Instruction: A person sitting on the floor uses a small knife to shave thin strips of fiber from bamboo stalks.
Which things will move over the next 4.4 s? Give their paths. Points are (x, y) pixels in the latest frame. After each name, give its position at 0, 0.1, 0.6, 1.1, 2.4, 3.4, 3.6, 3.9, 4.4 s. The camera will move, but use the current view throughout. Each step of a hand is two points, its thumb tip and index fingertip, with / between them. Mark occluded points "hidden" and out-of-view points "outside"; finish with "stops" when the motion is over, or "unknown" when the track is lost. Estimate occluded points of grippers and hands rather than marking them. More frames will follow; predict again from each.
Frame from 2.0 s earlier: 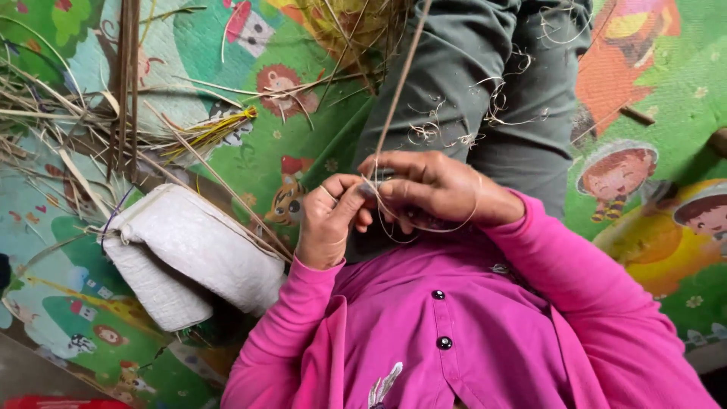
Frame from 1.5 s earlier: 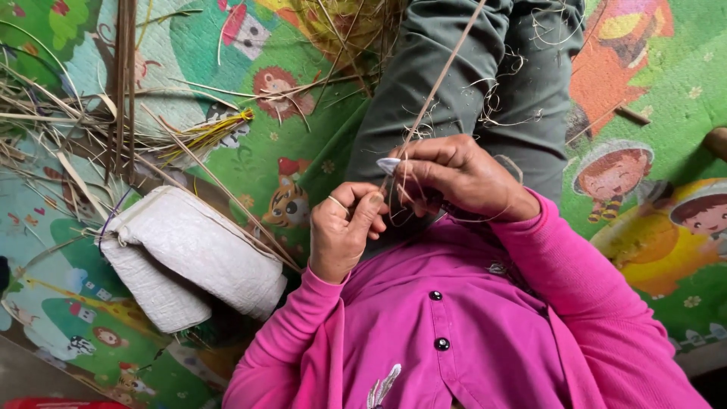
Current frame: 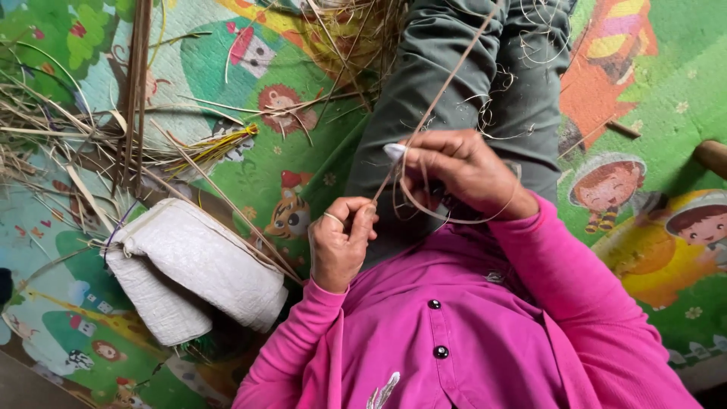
small black-handled folding knife: (425, 180) (439, 155) (488, 160) (429, 219) stops
long thin bamboo strip: (432, 108) (425, 115) (345, 90) (401, 147) (408, 132) (364, 125) (352, 127) (323, 143) (322, 149)
left hand: (368, 207)/(372, 206) (363, 213)/(367, 211) (326, 196)/(333, 190) (378, 155)/(382, 148) (373, 124)/(382, 115) (302, 157)/(312, 135) (257, 184)/(276, 154) (149, 238)/(177, 216) (44, 252)/(55, 214)
right hand: (410, 153)/(396, 156) (424, 131)/(411, 134) (469, 137)/(455, 126) (427, 186)/(418, 156) (418, 135)/(411, 135) (365, 123)/(370, 133) (385, 113)/(390, 126) (421, 111)/(441, 128) (513, 113)/(520, 132)

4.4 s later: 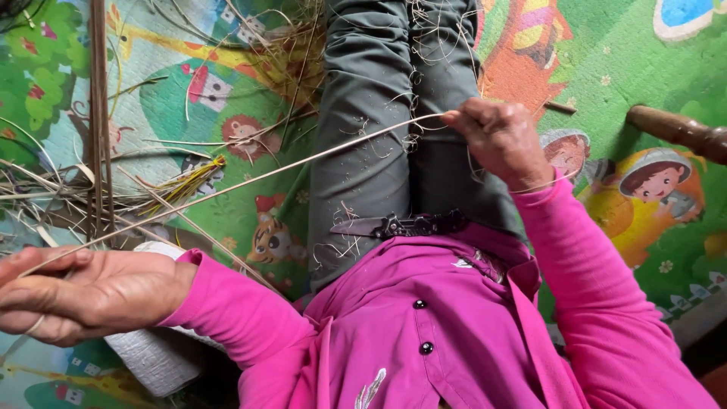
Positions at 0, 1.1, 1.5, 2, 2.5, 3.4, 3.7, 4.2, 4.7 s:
long thin bamboo strip: (273, 173) (261, 158) (260, 176) (255, 172) (259, 170) (267, 169) (278, 170) (289, 166) (315, 153)
left hand: (3, 305)/(14, 269) (66, 203)/(48, 170) (213, 187)/(201, 181) (248, 146)/(249, 142) (269, 135)/(270, 132) (276, 125)/(303, 117) (292, 134)/(296, 130) (283, 118)/(273, 112) (306, 148)/(311, 162)
right hand: (448, 117)/(458, 133) (596, 55)/(593, 48) (507, 64)/(502, 58) (398, 109)/(394, 98) (339, 148)/(326, 142) (322, 126)/(285, 109) (328, 140)/(291, 120) (327, 109)/(314, 106) (329, 141)/(318, 141)

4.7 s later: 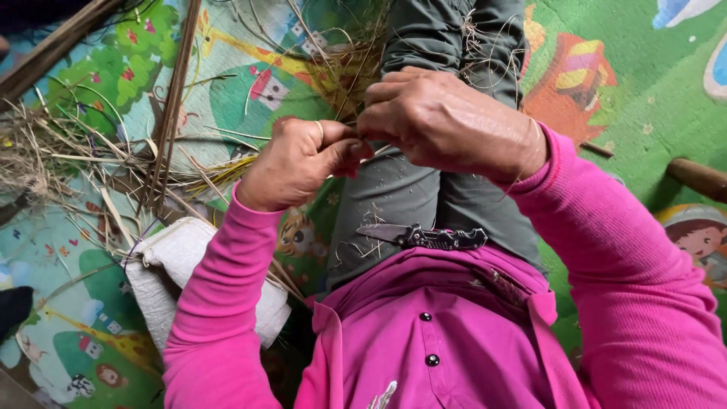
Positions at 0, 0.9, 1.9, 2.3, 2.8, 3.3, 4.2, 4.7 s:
small black-handled folding knife: (421, 237) (421, 237) (421, 237) (421, 237) (421, 237) (412, 241) (452, 197) (438, 170)
long thin bamboo strip: (369, 153) (437, 138) (434, 141) (437, 95) (442, 82) (374, 58) (362, 56) (378, 64)
left hand: (361, 149)/(362, 163) (295, 154)/(312, 159) (301, 147)/(315, 150) (297, 147)/(307, 144) (314, 149)/(331, 153) (291, 156)/(313, 152) (324, 155)/(334, 147) (391, 183)/(389, 172)
right hand: (385, 143)/(376, 142) (465, 76)/(436, 81) (448, 57)/(425, 87) (450, 78)/(450, 110) (461, 72)/(467, 105) (419, 253)/(423, 234) (458, 181)/(427, 189) (440, 144)/(423, 153)

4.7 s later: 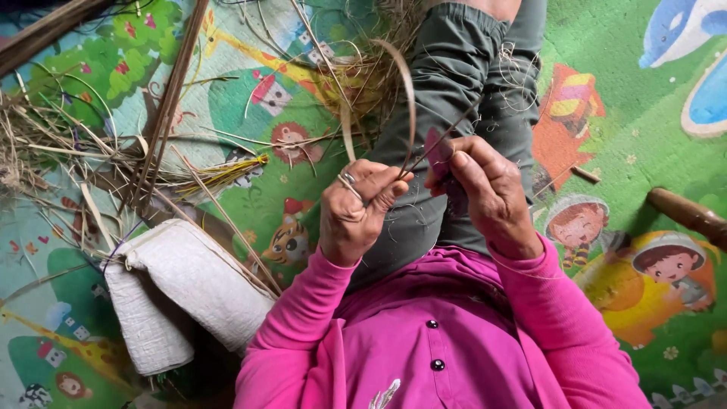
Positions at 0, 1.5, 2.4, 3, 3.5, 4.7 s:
small black-handled folding knife: (448, 176) (414, 247) (424, 249) stops
long thin bamboo strip: (403, 70) (193, 104) (471, 88) (472, 86) (503, 87) (485, 91)
left hand: (408, 186)/(406, 175) (270, 137)/(279, 136) (362, 154)/(366, 147) (354, 142)/(353, 139) (384, 160)/(384, 156) (370, 155)/(370, 151)
right hand: (455, 151)/(436, 159) (408, 261)/(421, 243) (495, 146)/(478, 139) (484, 151)/(468, 138) (401, 189)/(404, 178) (515, 137)/(487, 157)

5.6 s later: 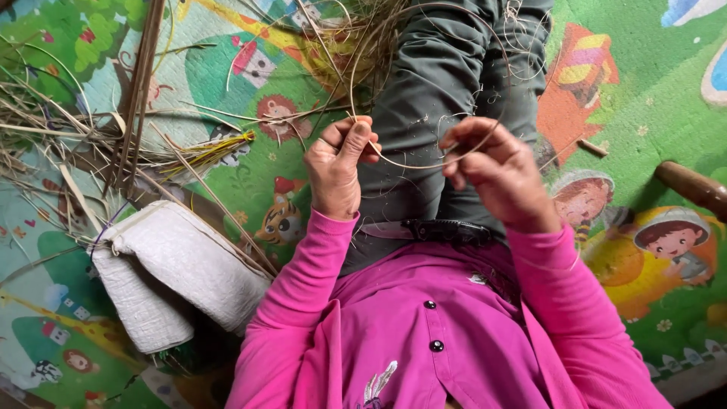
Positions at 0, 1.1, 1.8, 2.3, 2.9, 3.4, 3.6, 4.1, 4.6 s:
small black-handled folding knife: (425, 231) (425, 231) (400, 227) (453, 196) (451, 204) (452, 197) (463, 197) (508, 179) (465, 207)
long thin bamboo strip: (494, 40) (519, 68) (338, 52) (307, 57) (247, 207) (294, 210) (313, 224) (412, 183) (430, 193)
left hand: (364, 123)/(365, 121) (328, 128)/(332, 124) (346, 125)/(360, 126) (358, 121)/(357, 108) (396, 140)/(398, 134) (408, 163)/(416, 154) (417, 161)/(428, 152) (413, 176)/(419, 157) (418, 203)/(420, 201)
right hand: (470, 156)/(462, 146) (421, 154)/(420, 157) (402, 235)/(407, 216) (445, 212)/(439, 194) (451, 188)/(428, 168) (434, 192)/(440, 150) (444, 178)/(441, 145) (494, 157)/(491, 124) (451, 187)/(433, 166)

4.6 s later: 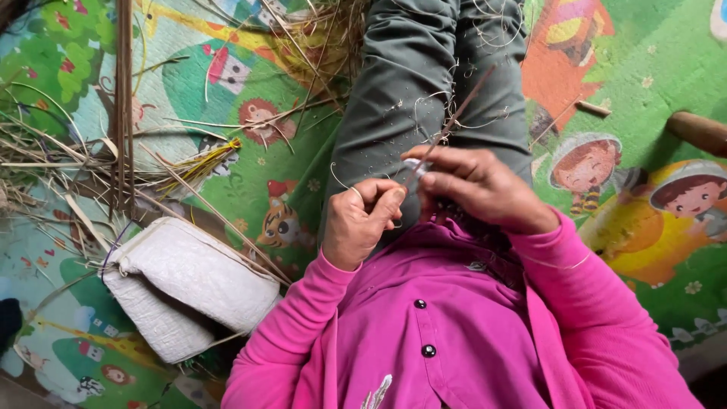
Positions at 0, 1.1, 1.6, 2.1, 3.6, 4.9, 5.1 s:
small black-handled folding knife: (443, 195) (456, 205) (446, 219) (452, 209) (448, 190) (426, 192) (440, 176)
long thin bamboo strip: (409, 182) (402, 215) (398, 224) (392, 231) (375, 219) (362, 180) (359, 184)
left hand: (399, 194)/(402, 191) (390, 229)/(393, 228) (391, 231)/(394, 232) (383, 244)/(386, 245) (368, 233)/(372, 231) (350, 189)/(351, 192) (345, 193)/(346, 194)
right hand: (429, 174)/(408, 153) (440, 190)/(422, 185) (424, 210)/(410, 211) (436, 194)/(427, 201) (429, 166)/(423, 177) (408, 147)/(399, 148) (424, 133)/(419, 130)

